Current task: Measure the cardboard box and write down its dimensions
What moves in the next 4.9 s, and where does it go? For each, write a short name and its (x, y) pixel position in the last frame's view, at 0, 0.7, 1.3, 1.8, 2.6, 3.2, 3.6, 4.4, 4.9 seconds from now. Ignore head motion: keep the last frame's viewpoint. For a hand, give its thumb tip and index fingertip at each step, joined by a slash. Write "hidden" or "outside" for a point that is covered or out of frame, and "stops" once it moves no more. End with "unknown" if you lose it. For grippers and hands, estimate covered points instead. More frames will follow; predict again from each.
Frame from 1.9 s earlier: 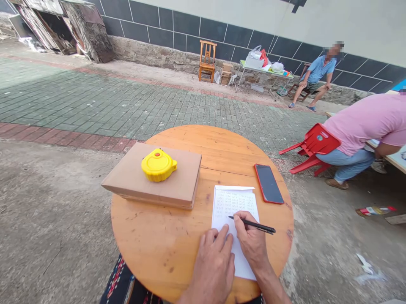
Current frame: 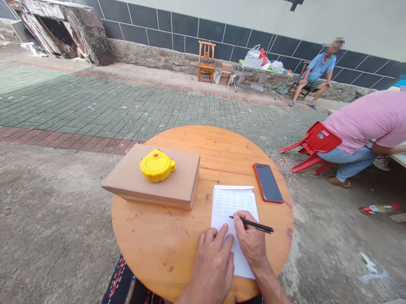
black pen: (252, 224) (259, 225) (256, 222) (254, 223) (260, 225) (248, 222) (240, 216) stops
brown cardboard box: (154, 177) (154, 177) (154, 177) (154, 177) (154, 177) (154, 177) (154, 177) (154, 177) (163, 185)
left hand: (226, 252)/(234, 238) (227, 252)/(234, 238) (227, 252)/(235, 239) (227, 252)/(234, 238) (227, 252)/(234, 239) (226, 253)/(234, 241) (223, 252)/(233, 246) (193, 263)/(195, 241) (105, 184)/(124, 174)
right hand: (237, 214)/(234, 220) (241, 215)/(239, 219) (239, 213)/(236, 219) (238, 213)/(236, 219) (241, 213)/(238, 217) (249, 218)/(239, 203) (259, 250)/(252, 233) unknown

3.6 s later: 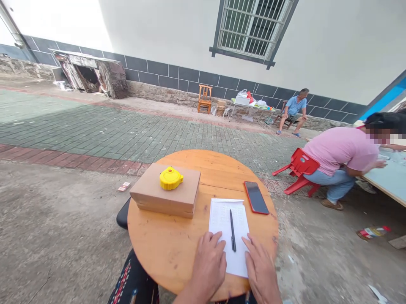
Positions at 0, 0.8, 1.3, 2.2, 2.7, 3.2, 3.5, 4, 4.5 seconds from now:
yellow tape measure: (171, 178) (171, 178) (171, 178) (180, 202) (225, 219) (262, 232) stops
brown cardboard box: (167, 190) (167, 190) (171, 194) (173, 218) (173, 218) (173, 218) (174, 216) (175, 228) (173, 230)
left hand: (218, 253)/(227, 248) (194, 260)/(196, 240) (134, 190)/(143, 185) (112, 262)/(126, 239) (127, 255)/(130, 235) (123, 256)/(121, 234) (129, 231)/(137, 218) (124, 243)/(130, 224) (119, 249)/(129, 230)

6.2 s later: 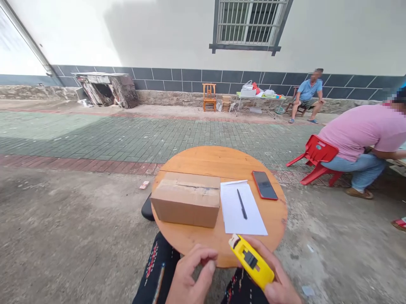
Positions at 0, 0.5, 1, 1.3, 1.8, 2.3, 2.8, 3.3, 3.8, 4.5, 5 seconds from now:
yellow tape measure: (252, 261) (256, 226) (259, 198) (253, 182) (256, 181) (256, 184) (255, 184) (256, 184) (246, 181) (203, 213) (192, 219)

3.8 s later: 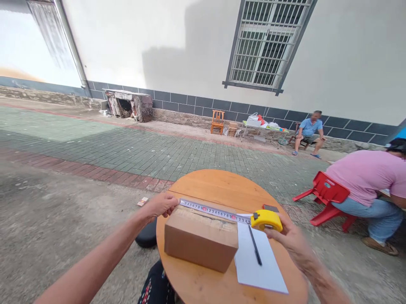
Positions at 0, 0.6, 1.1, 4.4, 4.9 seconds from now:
yellow tape measure: (266, 221) (224, 258) (207, 261) (295, 267) (294, 266)
left hand: (183, 201)/(175, 206) (202, 193)/(197, 197) (210, 199)/(204, 202) unknown
right hand: (264, 227)/(261, 215) (218, 260)/(229, 231) (201, 264)/(217, 239) (294, 278)/(289, 251) (331, 244)/(340, 229)

